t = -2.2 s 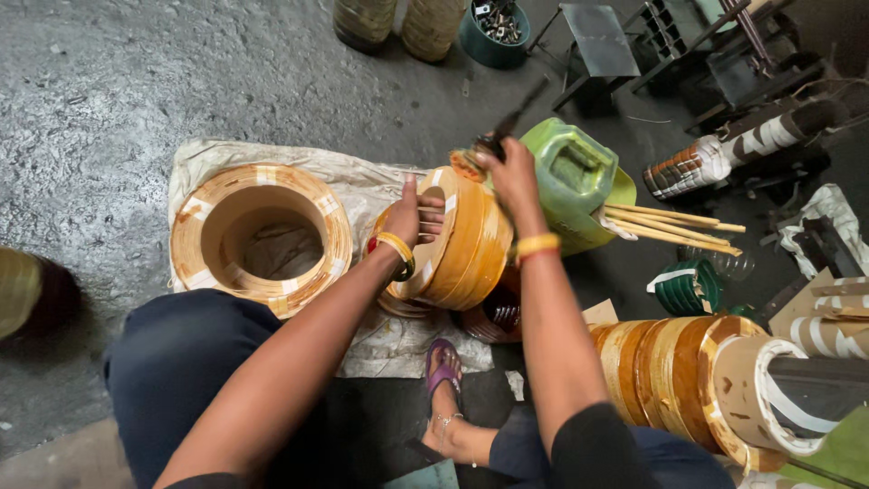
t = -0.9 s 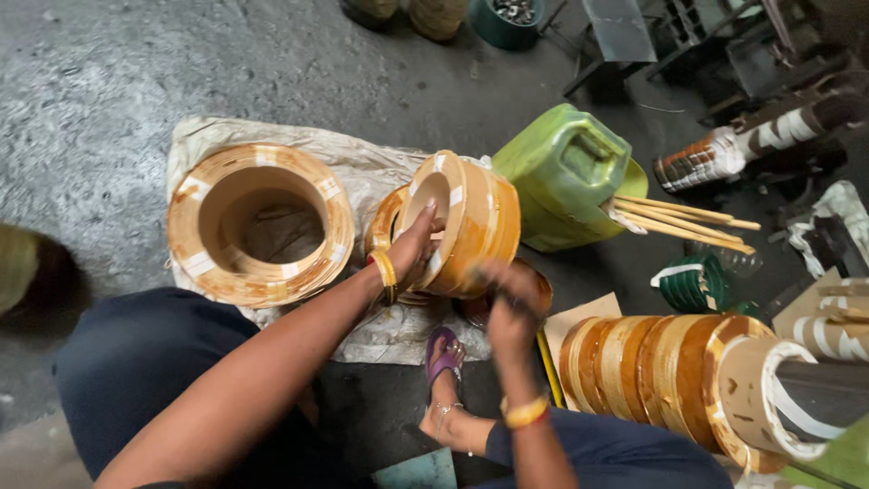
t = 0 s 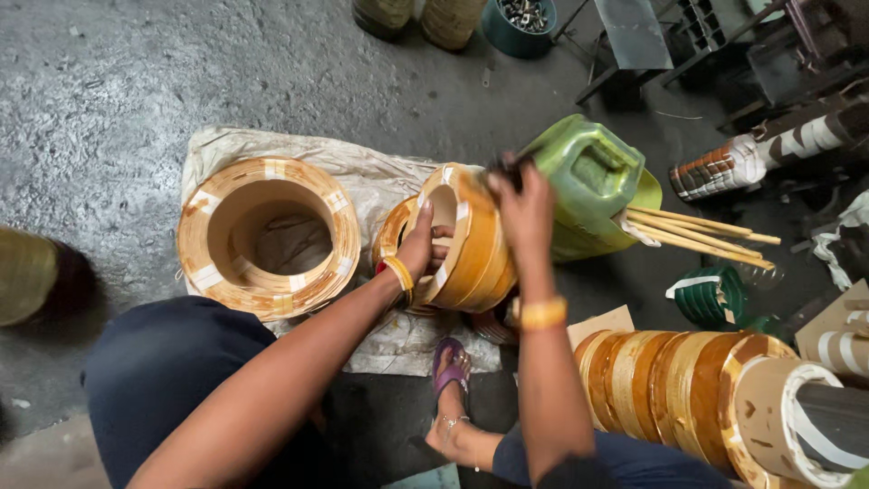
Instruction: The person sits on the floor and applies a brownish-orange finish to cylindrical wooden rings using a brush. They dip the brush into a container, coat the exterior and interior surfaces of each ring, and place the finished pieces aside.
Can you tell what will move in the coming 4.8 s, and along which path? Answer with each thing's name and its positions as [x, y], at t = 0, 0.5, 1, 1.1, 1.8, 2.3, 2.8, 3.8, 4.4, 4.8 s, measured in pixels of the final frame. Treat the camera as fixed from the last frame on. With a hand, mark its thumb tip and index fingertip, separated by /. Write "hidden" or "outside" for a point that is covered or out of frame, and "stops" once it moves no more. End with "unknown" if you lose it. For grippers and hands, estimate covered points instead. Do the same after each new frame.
black-handled paintbrush: [508, 168] [508, 335] [539, 211] [521, 302] [498, 298] [551, 200] [518, 246] [508, 183] [534, 139] [495, 348]
left hand: [425, 207]/[453, 237] [479, 172]/[473, 193] [440, 205]/[458, 216] [436, 202]/[459, 216] [460, 161]/[477, 185] [448, 212]/[464, 214] [439, 195]/[470, 214] [430, 200]/[466, 227] [432, 191]/[455, 211] [463, 205]/[473, 211]
right hand: [493, 182]/[506, 170] [510, 320]/[499, 310] [532, 214]/[532, 199] [529, 279]/[518, 263] [502, 279]/[491, 263] [532, 204]/[541, 194] [514, 241]/[521, 236] [506, 191]/[512, 179] [513, 156]/[532, 151] [502, 343]/[497, 333]

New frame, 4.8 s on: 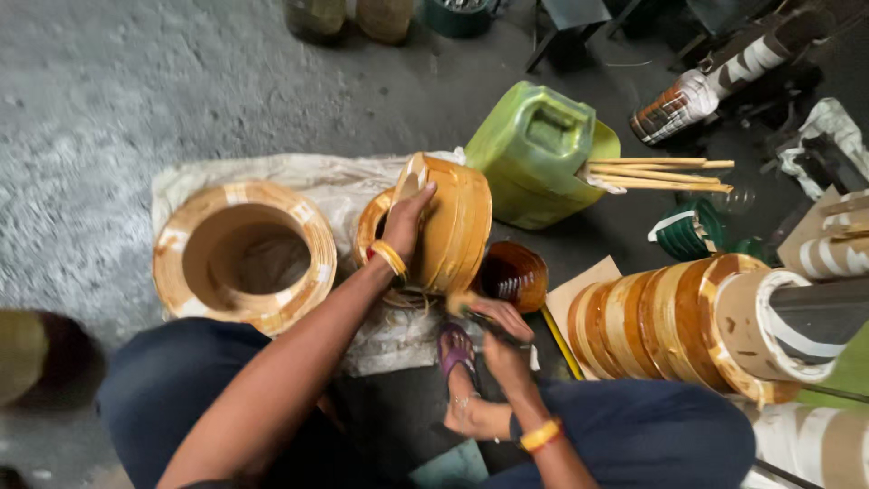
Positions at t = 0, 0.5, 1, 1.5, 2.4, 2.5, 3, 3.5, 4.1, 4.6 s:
black-handled paintbrush: [485, 319] [513, 276] [543, 244] [502, 244] [521, 243] [517, 271] [598, 317] [568, 232] [444, 200] [507, 288]
amber cylindrical ring with white tape: [439, 225] [456, 206] [454, 203] [441, 204] [441, 201] [445, 202] [503, 202] [472, 223] [447, 226] [447, 226]
wide tan cylindrical ring with white tape: [244, 257] [244, 257] [244, 257] [244, 257] [244, 257] [244, 257] [244, 257] [244, 257] [271, 255] [279, 247]
left hand: [430, 185]/[445, 189] [386, 159]/[405, 167] [383, 161]/[400, 169] [378, 160]/[394, 172] [380, 159]/[395, 177] [381, 158]/[400, 169] [514, 235]/[498, 198] [471, 280]/[480, 260] [325, 234]/[312, 230] [319, 242]/[318, 250]
right hand: [491, 313]/[485, 304] [503, 273]/[516, 266] [547, 240]/[546, 230] [468, 248]/[471, 227] [496, 238]/[504, 226] [493, 265]/[500, 252] [583, 313]/[584, 302] [546, 227]/[555, 214] [427, 217]/[415, 202] [497, 282]/[495, 269]

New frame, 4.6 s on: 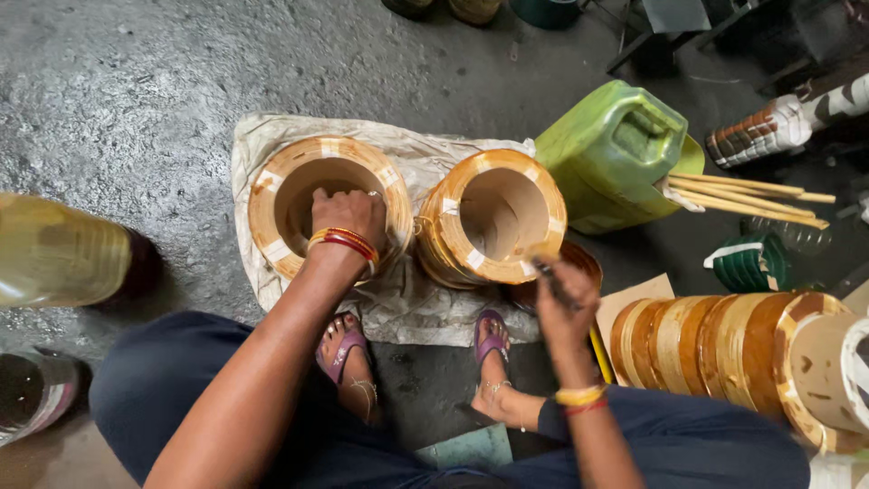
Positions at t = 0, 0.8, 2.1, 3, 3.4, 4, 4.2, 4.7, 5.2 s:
black-handled paintbrush: [554, 281] [580, 257] [615, 291] [585, 312] [649, 219] [756, 194] [631, 281] [645, 173] [577, 279]
wide tan cylindrical ring with white tape: [330, 211] [344, 205] [662, 175] [647, 202] [630, 210] [629, 231] [625, 214] [617, 185] [589, 195]
left hand: [373, 210]/[370, 218] [388, 258]/[378, 231] [576, 143]/[567, 162] [516, 138]/[532, 143] [523, 149]/[530, 154] [532, 164]/[541, 168] [535, 145]/[543, 153] [527, 133]/[536, 148] [506, 118]/[519, 146]
right hand: [544, 274]/[544, 261] [583, 267]/[555, 256] [616, 284]/[612, 279] [580, 315]/[575, 287] [647, 223]/[638, 202] [715, 203]/[729, 183] [635, 258]/[635, 248] [643, 184]/[672, 160] [580, 266]/[573, 248]

